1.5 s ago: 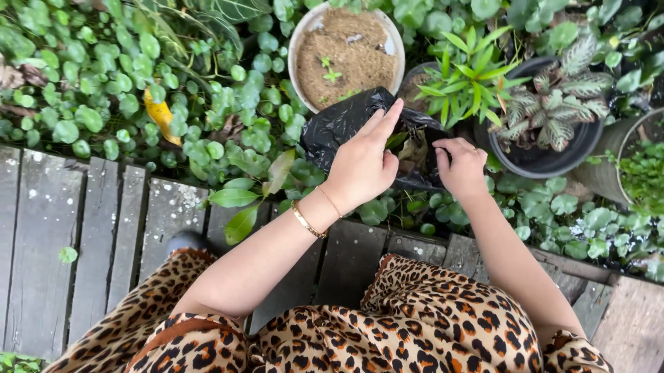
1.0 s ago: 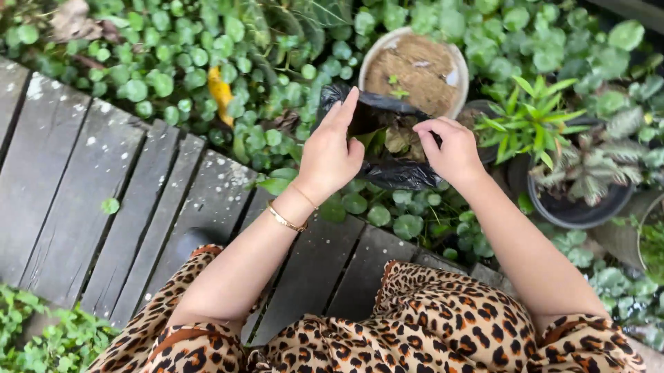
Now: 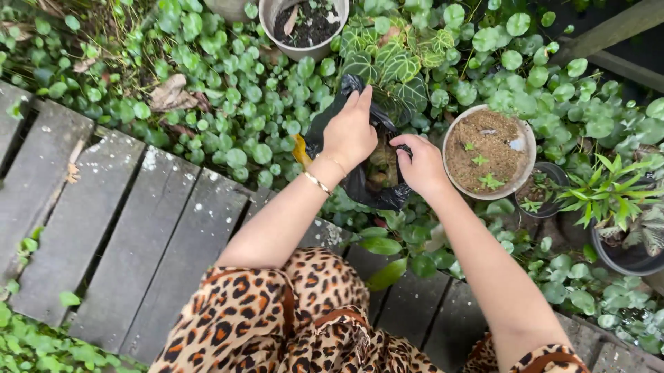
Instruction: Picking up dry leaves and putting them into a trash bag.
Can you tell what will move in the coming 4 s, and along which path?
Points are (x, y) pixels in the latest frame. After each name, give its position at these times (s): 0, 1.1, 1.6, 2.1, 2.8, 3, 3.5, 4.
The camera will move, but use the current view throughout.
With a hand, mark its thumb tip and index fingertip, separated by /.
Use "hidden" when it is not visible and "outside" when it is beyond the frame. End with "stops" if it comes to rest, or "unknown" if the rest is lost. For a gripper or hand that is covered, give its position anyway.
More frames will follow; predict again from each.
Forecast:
black plastic trash bag: (363, 150) (346, 100) (318, 106) (280, 100) (291, 110) (290, 105) stops
yellow leaf: (301, 151) (301, 151) (301, 151) (301, 151) (301, 151) (301, 151) (334, 164) (331, 161)
left hand: (365, 124)/(367, 85) (356, 107)/(357, 60) (294, 117)/(296, 66) (261, 134)/(253, 84) (263, 120)/(241, 71) (267, 121)/(249, 69) (267, 126)/(251, 74) (267, 129)/(253, 78)
right hand: (400, 151)/(395, 142) (382, 94)/(376, 83) (356, 100)/(344, 80) (325, 87)/(317, 66) (363, 165)/(364, 163) (346, 183)/(346, 177) (329, 189)/(331, 184) (328, 183)/(334, 179)

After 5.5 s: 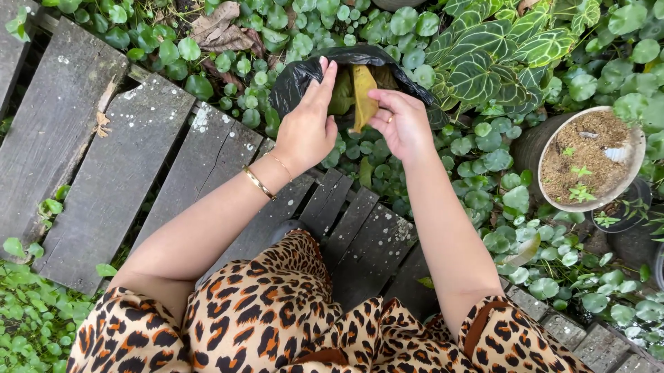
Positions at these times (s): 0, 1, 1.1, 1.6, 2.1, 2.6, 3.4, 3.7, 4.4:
black plastic trash bag: (351, 88) (351, 87) (344, 88) (339, 99) (367, 104) (387, 79) (302, 51) (261, 53) (252, 103)
yellow leaf: (363, 96) (346, 94) (351, 83) (345, 100) (376, 109) (425, 73) (265, 28) (169, 41) (170, 113)
left hand: (327, 122)/(328, 60) (322, 119)/(336, 57) (322, 117)/(333, 55) (336, 110)/(341, 62) (349, 112)/(356, 82) (373, 91)/(374, 50) (274, 52)/outside (240, 66)/(227, 13) (236, 110)/(215, 70)
right hand: (383, 93)/(372, 93) (337, 98)/(339, 84) (358, 94)/(362, 84) (386, 123)/(384, 119) (403, 88)/(412, 80) (415, 43)/(418, 34) (343, 54)/(345, 36) (313, 56)/(313, 36) (283, 94)/(284, 75)

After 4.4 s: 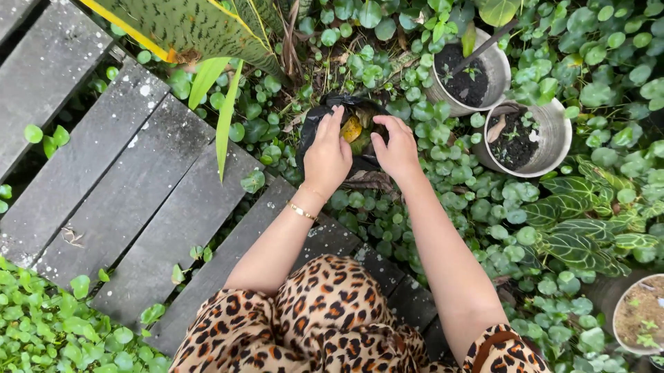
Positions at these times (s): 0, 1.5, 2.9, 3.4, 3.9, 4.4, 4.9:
black plastic trash bag: (351, 137) (367, 124) (376, 113) (370, 115) (367, 114) stops
yellow leaf: (352, 128) (359, 127) (360, 117) (354, 120) (351, 117) stops
pale tan dry leaf: (365, 179) (365, 179) (373, 171) (382, 172) (413, 142) (363, 117) (373, 100)
left hand: (341, 140)/(338, 106) (340, 145)/(332, 107) (342, 144)/(336, 105) (337, 145)/(329, 106) (334, 143)/(326, 104) stops
right hand: (373, 135)/(376, 120) (399, 124)/(401, 104) (386, 178)/(381, 167) (397, 153)/(404, 162) (441, 111)/(444, 129) (387, 110)/(391, 114) (385, 121)/(387, 114)

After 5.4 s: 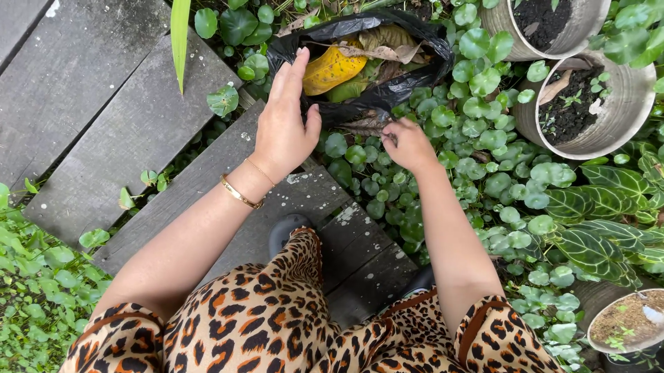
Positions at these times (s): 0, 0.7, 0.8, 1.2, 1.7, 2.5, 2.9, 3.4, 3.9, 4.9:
black plastic trash bag: (361, 64) (365, 66) (365, 65) (364, 69) (353, 70) (346, 67) (349, 65) (354, 62) (358, 62) (351, 67)
long grey-brown dry leaf: (365, 124) (369, 129) (370, 128) (376, 133) (415, 120) (357, 83) (363, 81) (369, 76) (373, 76) (370, 89)
reddish-brown dry leaf: hidden hidden hidden hidden (377, 133) (377, 133) (377, 133) (377, 133) (379, 125) (387, 146)
right hand: (384, 139)/(384, 131) (387, 156)/(387, 139) (387, 155)/(387, 138) (403, 141)/(402, 137) (463, 112)/(468, 111) (395, 79)/(393, 66) (426, 92)/(428, 82) (382, 147)/(383, 135) (378, 151)/(384, 133) (427, 114)/(427, 111)

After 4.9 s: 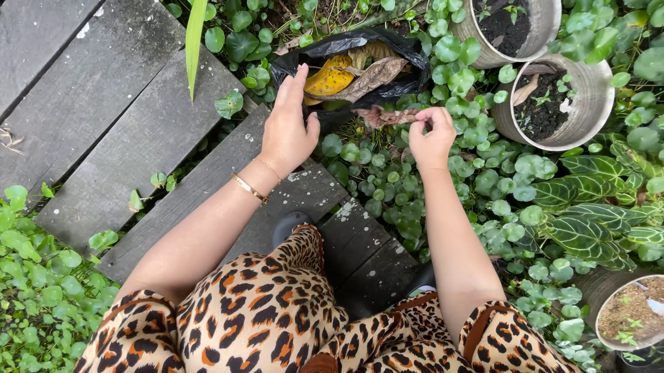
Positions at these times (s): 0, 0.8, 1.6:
long grey-brown dry leaf: (370, 80) (360, 93) (347, 98)
reddish-brown dry leaf: (388, 116) (359, 78) (336, 85)
left hand: (311, 116)/(300, 63) (318, 121)/(309, 67) (322, 124)/(312, 67)
right hand: (421, 120)/(421, 117) (400, 88)/(399, 84) (381, 86)/(373, 80)

